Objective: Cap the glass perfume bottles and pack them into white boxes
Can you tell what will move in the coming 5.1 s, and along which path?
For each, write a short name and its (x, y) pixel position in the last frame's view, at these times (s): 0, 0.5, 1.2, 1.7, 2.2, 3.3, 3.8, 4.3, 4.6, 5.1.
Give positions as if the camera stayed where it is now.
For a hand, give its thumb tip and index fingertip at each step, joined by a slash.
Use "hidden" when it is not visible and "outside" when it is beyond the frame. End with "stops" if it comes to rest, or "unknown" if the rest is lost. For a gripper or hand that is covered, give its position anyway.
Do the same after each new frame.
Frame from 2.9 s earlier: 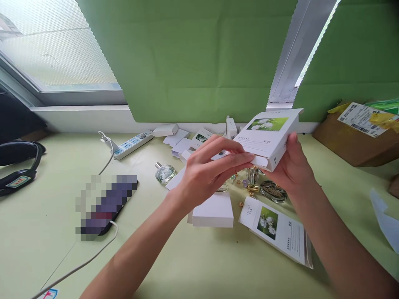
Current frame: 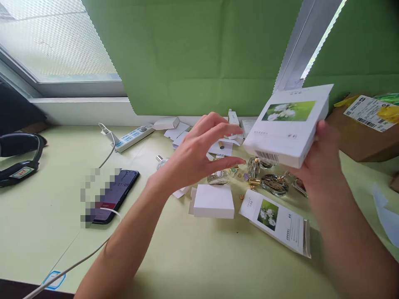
white perfume box with flower print: (288, 126) (314, 122) (359, 115) (298, 171) (218, 241) (209, 255) (211, 256) (211, 256) (211, 256) (213, 253)
plain white cardboard insert: (213, 201) (207, 197) (205, 218) hidden (202, 129) (228, 165) (253, 136) (248, 135) (258, 134) (261, 138)
left hand: (240, 164)/(244, 140) (230, 221)/(243, 214) (213, 239)/(237, 221) unknown

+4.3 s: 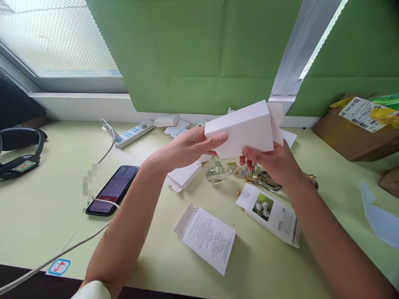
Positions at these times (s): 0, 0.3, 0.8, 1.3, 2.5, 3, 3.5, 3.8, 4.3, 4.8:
white perfume box with flower print: (208, 238) (208, 238) (210, 239) (230, 195) (242, 166) (239, 167) (233, 167) stops
plain white cardboard insert: (243, 130) (252, 130) (254, 134) (274, 117) (288, 111) (290, 118) (290, 123) (287, 128) (284, 130) (280, 130)
left hand: (231, 137)/(236, 144) (227, 164)/(221, 166) (196, 237)/(188, 235) (216, 191)/(221, 189) (234, 159)/(241, 155) (235, 163)/(234, 147) (234, 162)/(232, 145) (235, 163)/(235, 138) (236, 161)/(239, 140) (238, 163)/(240, 138)
right hand: (240, 153)/(240, 139) (253, 144)/(255, 130) (259, 143)/(259, 136) (286, 130)/(282, 121) (280, 141)/(310, 88) (286, 140)/(295, 102) (285, 148)/(299, 105) (282, 152)/(291, 110) (280, 152)/(289, 112) (276, 155)/(284, 112)

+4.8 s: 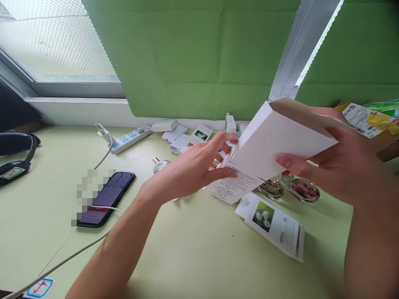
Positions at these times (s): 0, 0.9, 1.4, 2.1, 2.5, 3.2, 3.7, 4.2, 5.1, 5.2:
white perfume box with flower print: (233, 183) (240, 176) (240, 175) (240, 174) (243, 176) (244, 178) (246, 176) (246, 176) (248, 174) (249, 174)
plain white cardboard insert: (281, 139) (283, 123) (281, 122) (274, 129) (269, 141) (262, 153) (258, 155) hidden hidden hidden
left hand: (238, 173)/(239, 146) (242, 165)/(237, 133) (241, 164)/(237, 132) (242, 164)/(241, 118) (244, 171)/(261, 115) (241, 172)/(258, 135) (244, 172)/(249, 155) (241, 169)/(245, 163) (241, 168)/(243, 158) (242, 168)/(247, 159)
right hand: (277, 165)/(285, 120) (282, 146)/(307, 111) (278, 140)/(284, 120) (274, 148)/(270, 122) (269, 164)/(263, 126) (293, 145)/(268, 130) (277, 159)/(262, 134) (270, 163)/(257, 135) (278, 155)/(266, 136) (279, 156)/(267, 135)

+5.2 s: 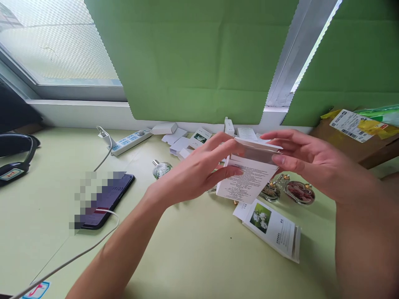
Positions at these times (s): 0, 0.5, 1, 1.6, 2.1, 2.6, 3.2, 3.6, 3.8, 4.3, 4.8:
white perfume box with flower print: (246, 175) (248, 170) (244, 163) (246, 164) (239, 172) (239, 168) (235, 180) (197, 182) (185, 171) (188, 193) (195, 187)
round clear perfume bottle with silver cap: (215, 188) (215, 188) (215, 188) (215, 188) (215, 188) (215, 188) (215, 188) (215, 188) (215, 188) (212, 182) (227, 175)
left hand: (239, 170)/(244, 161) (239, 165)/(242, 157) (233, 159)/(239, 154) (237, 162)/(239, 164) (240, 163)/(244, 148) (240, 161)/(241, 147) (229, 166)/(238, 155) (192, 152)/(201, 147) (182, 146)/(188, 142) (187, 169)/(197, 167) (191, 169)/(199, 166)
right hand: (274, 158)/(263, 139) (268, 151)/(243, 147) (260, 147)/(236, 144) (257, 153)/(237, 147) (249, 165)/(232, 156) (250, 165)/(232, 148) unknown

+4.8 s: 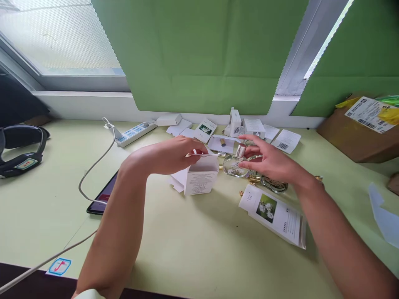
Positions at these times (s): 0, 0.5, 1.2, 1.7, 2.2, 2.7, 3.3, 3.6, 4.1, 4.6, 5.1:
white perfume box with flower print: (201, 176) (207, 181) (216, 172) (222, 168) (228, 170) (222, 171) (226, 169) (228, 167) (230, 166) (227, 170) (227, 170)
round clear perfume bottle with silver cap: (236, 164) (249, 164) (253, 163) (258, 160) (260, 160) (265, 156) (263, 159) (262, 160) (262, 159) (241, 149) (234, 147)
left hand: (198, 158)/(205, 156) (214, 157)/(221, 157) (217, 156)/(216, 154) (226, 159)/(225, 160) (232, 162)/(232, 165) (231, 173)/(224, 171) (223, 166)/(221, 171) (223, 165)/(222, 169) (224, 165)/(223, 167) (223, 164)/(225, 165) (222, 166)/(217, 165)
right hand: (240, 164)/(237, 139) (256, 163)/(251, 133) (260, 159)/(258, 130) (265, 157)/(263, 127) (267, 158)/(264, 127) (270, 156)/(269, 125) (270, 157)/(267, 125) (268, 157)/(265, 124) (266, 158)/(264, 125) (247, 151)/(256, 114) (245, 146)/(258, 111)

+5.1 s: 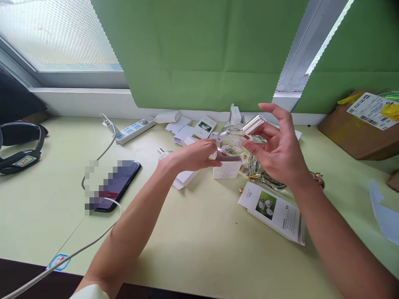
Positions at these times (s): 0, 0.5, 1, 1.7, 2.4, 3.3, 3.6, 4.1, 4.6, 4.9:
round clear perfume bottle with silver cap: (234, 140) (232, 143) (231, 145) (232, 148) (231, 149) (229, 152) (228, 153) (230, 155) (229, 158) hidden
left hand: (221, 163)/(217, 162) (219, 165)/(215, 162) (222, 165)/(215, 162) (221, 160)/(216, 161) (227, 158)/(227, 149) (232, 155)/(228, 153) (233, 155)/(228, 156) (232, 158)/(232, 157) (231, 162)/(225, 165) (231, 161)/(223, 169)
right hand: (246, 142)/(259, 105) (243, 143)/(254, 112) (241, 146)/(250, 116) (240, 150)/(246, 121) (236, 156)/(239, 135) (231, 161)/(230, 150) (231, 161)/(230, 157) (229, 160)/(229, 159) (238, 159)/(241, 155) (239, 159)/(241, 155)

